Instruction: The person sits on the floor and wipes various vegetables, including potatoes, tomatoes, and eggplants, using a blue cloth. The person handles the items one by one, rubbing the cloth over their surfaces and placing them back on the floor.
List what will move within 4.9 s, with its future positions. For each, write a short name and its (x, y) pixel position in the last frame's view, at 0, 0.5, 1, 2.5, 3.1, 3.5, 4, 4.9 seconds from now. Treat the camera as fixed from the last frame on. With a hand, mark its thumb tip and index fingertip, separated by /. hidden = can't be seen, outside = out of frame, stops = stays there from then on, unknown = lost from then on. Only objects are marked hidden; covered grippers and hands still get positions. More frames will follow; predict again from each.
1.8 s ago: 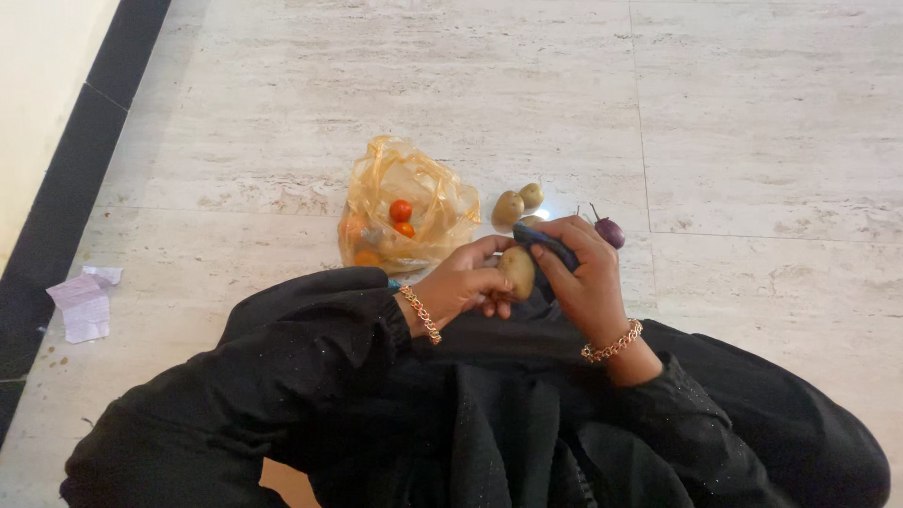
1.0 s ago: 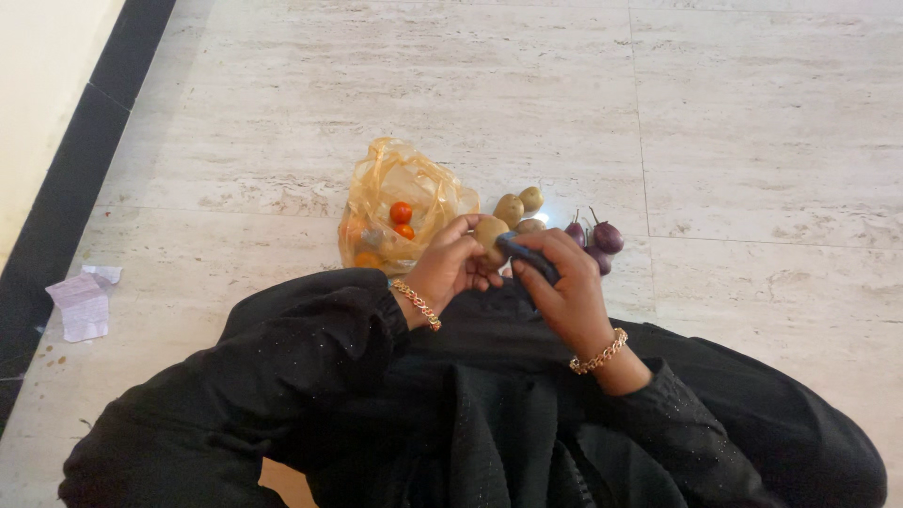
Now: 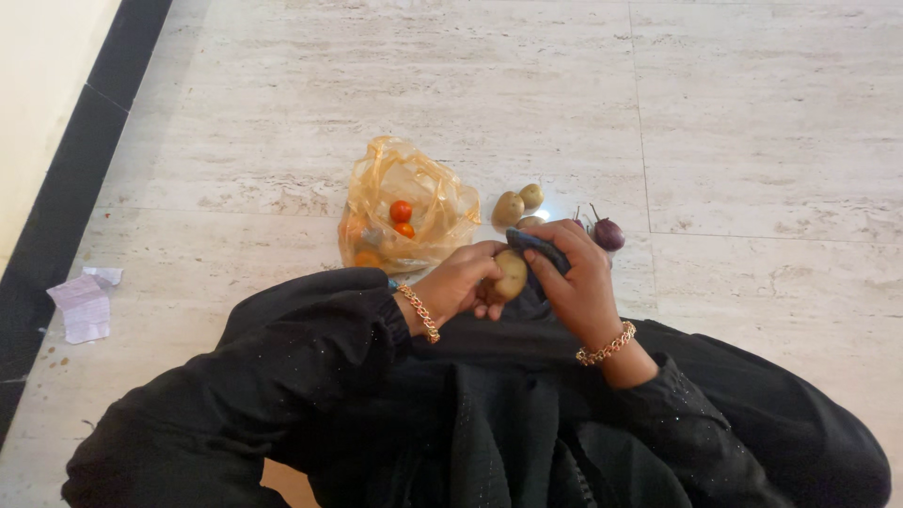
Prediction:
blue cloth: (536, 251) (522, 259) (476, 283) hidden (466, 338) (468, 335) (462, 334) (523, 275)
small oval potato: (508, 274) (492, 268) (483, 246) (504, 220) (490, 214) (490, 214) (490, 214) hidden
left hand: (494, 267)/(518, 262) (478, 232)/(507, 241) (457, 212)/(494, 226) (501, 227)/(515, 216) (386, 219)/(392, 214) (384, 229)/(387, 225) (395, 237)/(392, 230) (489, 308)/(501, 243)
right hand: (530, 252)/(526, 231) (517, 268)/(512, 244) (489, 304)/(475, 285) (486, 347)/(474, 341) (485, 344)/(473, 335) (484, 340)/(473, 331) (481, 340)/(468, 330) (521, 281)/(520, 262)

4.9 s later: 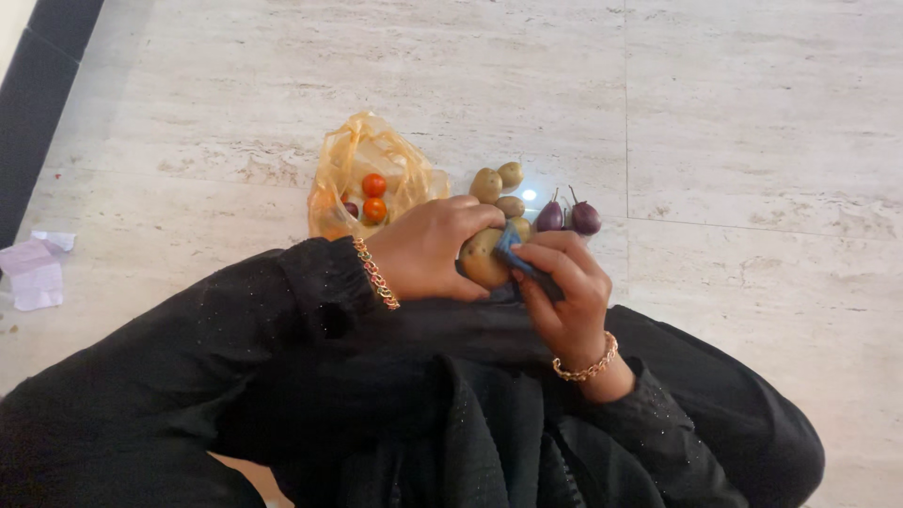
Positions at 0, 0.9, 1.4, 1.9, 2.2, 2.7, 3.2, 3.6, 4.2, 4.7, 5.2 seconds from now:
blue cloth: (522, 260) (514, 240) (487, 255) (534, 243) (531, 240) (510, 251) (504, 247) (549, 232) (557, 231) (534, 244) (509, 248)
large round potato: (485, 258) (497, 239) (506, 230) (504, 235) (503, 231) (499, 219) (503, 222) (510, 231) (514, 232) (508, 259) (497, 221)
left hand: (484, 291)/(501, 224) (511, 265)/(521, 199) (518, 252)/(523, 206) (513, 264)/(523, 201) (513, 262)/(518, 200) (510, 257)/(515, 184) (512, 261)/(518, 192) (519, 274)/(521, 203) (514, 268)/(530, 200) (499, 289)/(527, 216) (502, 263)/(504, 193)
right hand: (519, 265)/(520, 246) (511, 248)/(509, 229) (490, 275)/(484, 254) (526, 247)/(524, 228) (523, 242)/(523, 224) (506, 259)/(499, 239) (507, 265)/(500, 242) (544, 231)/(541, 211) (554, 227)/(548, 207) (534, 245)/(526, 224) (510, 264)/(502, 240)

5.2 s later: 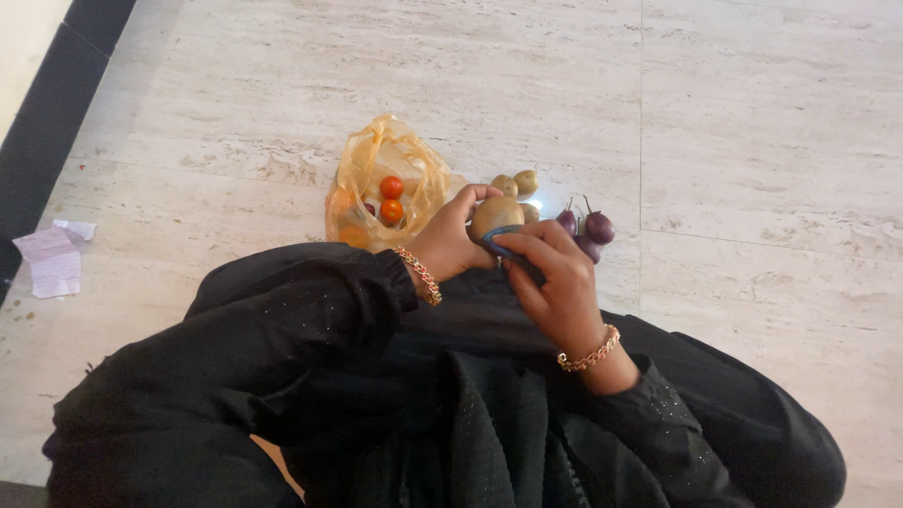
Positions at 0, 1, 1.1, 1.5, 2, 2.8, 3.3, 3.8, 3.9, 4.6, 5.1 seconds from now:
blue cloth: (508, 246) (561, 237) (546, 242) (565, 233) (554, 236) (552, 239) (566, 237) (565, 235) (566, 236) (581, 224) (605, 225)
large round potato: (497, 222) (521, 235) (512, 226) (521, 235) (512, 221) (512, 222) (519, 237) (521, 245) (520, 239) (527, 257) (511, 230)
left hand: (501, 263)/(504, 196) (524, 280)/(531, 206) (519, 273)/(521, 201) (522, 281)/(532, 209) (519, 265)/(520, 188) (523, 263)/(519, 189) (531, 279)/(532, 201) (528, 284)/(532, 208) (528, 282)/(533, 206) (521, 293)/(544, 225) (507, 260)/(515, 209)
right hand: (509, 261)/(501, 237) (560, 228)/(554, 209) (539, 242)/(538, 222) (563, 224)/(557, 203) (551, 233)/(545, 212) (547, 238)/(543, 216) (560, 229)/(555, 207) (562, 229)/(555, 206) (561, 230)/(555, 209) (585, 215)/(581, 193) (606, 216)/(605, 195)

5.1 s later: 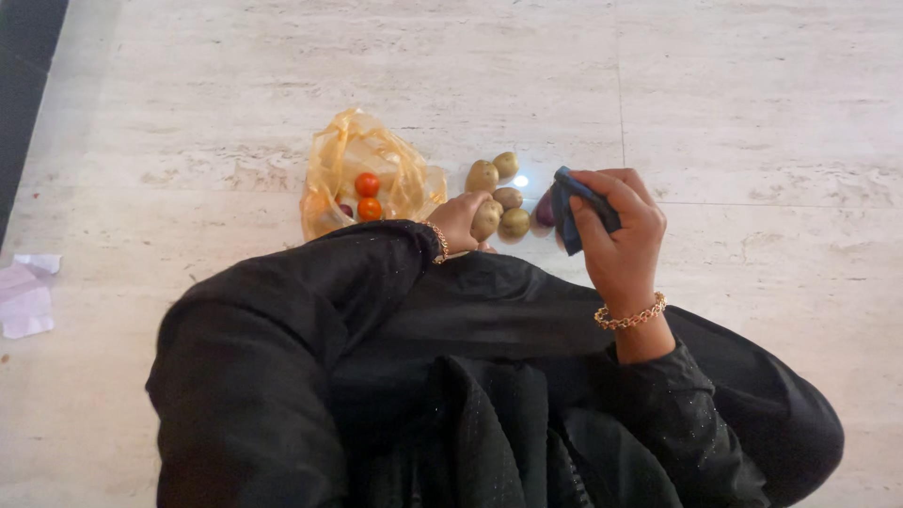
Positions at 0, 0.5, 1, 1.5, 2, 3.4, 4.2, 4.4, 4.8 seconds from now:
blue cloth: (578, 207) (570, 211) (561, 217) (544, 225) (538, 228) (537, 222) (538, 221) (532, 221) (548, 221)
large round potato: (485, 219) (504, 183) (524, 184) stops
red tomato: (368, 210) (368, 210) (392, 205) (414, 200) (436, 195) (507, 233) (507, 225) (498, 203) (518, 227)
left hand: (488, 247)/(491, 195) (499, 211)/(494, 164) (404, 203)/(406, 202) (387, 224)/(390, 216) (440, 213)/(427, 198) (495, 218)/(509, 209) (494, 212)/(503, 205) (495, 211)/(495, 185) (512, 250)/(516, 208)
right hand: (579, 198)/(576, 176) (567, 204)/(567, 183) (552, 221)/(549, 201) (537, 231)/(534, 209) (530, 235)/(527, 214) (534, 226)/(528, 202) (531, 220)/(525, 199) (526, 229)/(521, 205) (541, 215)/(533, 195)

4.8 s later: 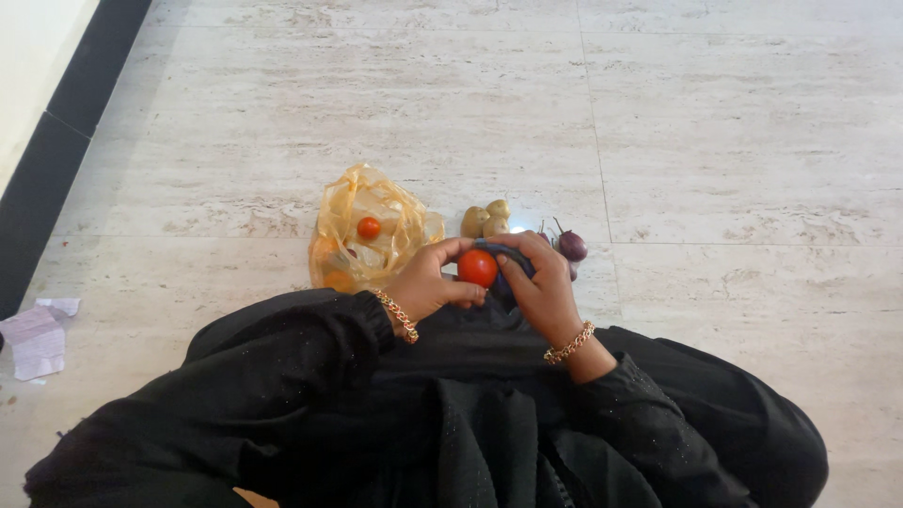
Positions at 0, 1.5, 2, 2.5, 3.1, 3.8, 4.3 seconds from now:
red tomato: (477, 268) (468, 254) (478, 270) (475, 282) (487, 296) (480, 279) (476, 274)
left hand: (478, 290)/(484, 251) (470, 265)/(469, 234) (478, 282)/(485, 255) (481, 290)/(491, 273) (487, 311)/(495, 282) (483, 293)/(491, 268) (484, 284)/(487, 267)

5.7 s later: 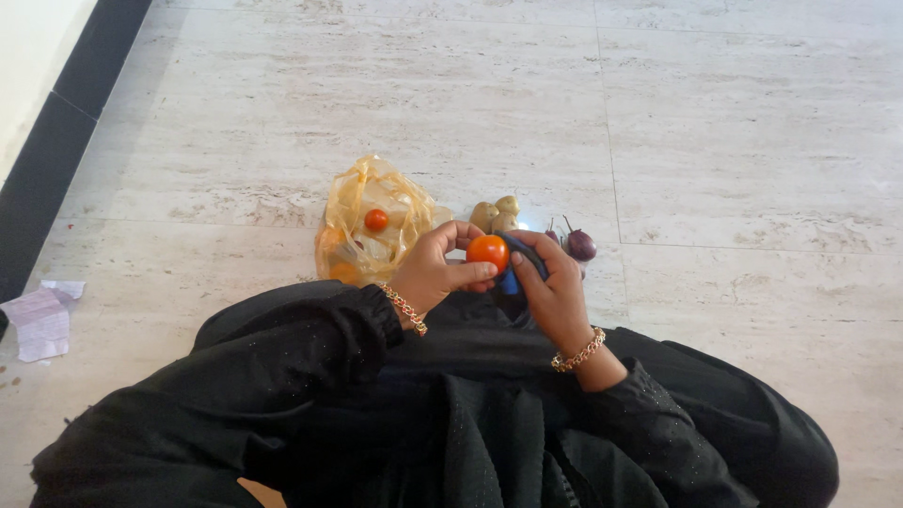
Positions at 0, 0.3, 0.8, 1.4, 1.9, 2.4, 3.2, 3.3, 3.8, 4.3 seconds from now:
red tomato: (488, 255) (485, 270) (486, 251) (493, 271) (486, 276) (478, 268) (488, 279) (489, 275) (475, 257) (476, 254)
left hand: (490, 264)/(485, 241) (495, 282)/(494, 261) (490, 262)/(485, 238) (495, 289)/(501, 253) (494, 294)/(498, 266) (488, 276)/(499, 259) (495, 296)/(500, 267) (495, 290)/(500, 260) (487, 281)/(491, 242) (486, 275)/(488, 235)
right hand: (515, 254)/(510, 234) (508, 262)/(504, 247) (514, 254)/(511, 236) (518, 250)/(509, 240) (507, 260)/(502, 244) (503, 266)/(501, 251) (511, 260)/(505, 247) (511, 257)/(506, 243) (498, 266)/(494, 247) (499, 269)/(493, 249)

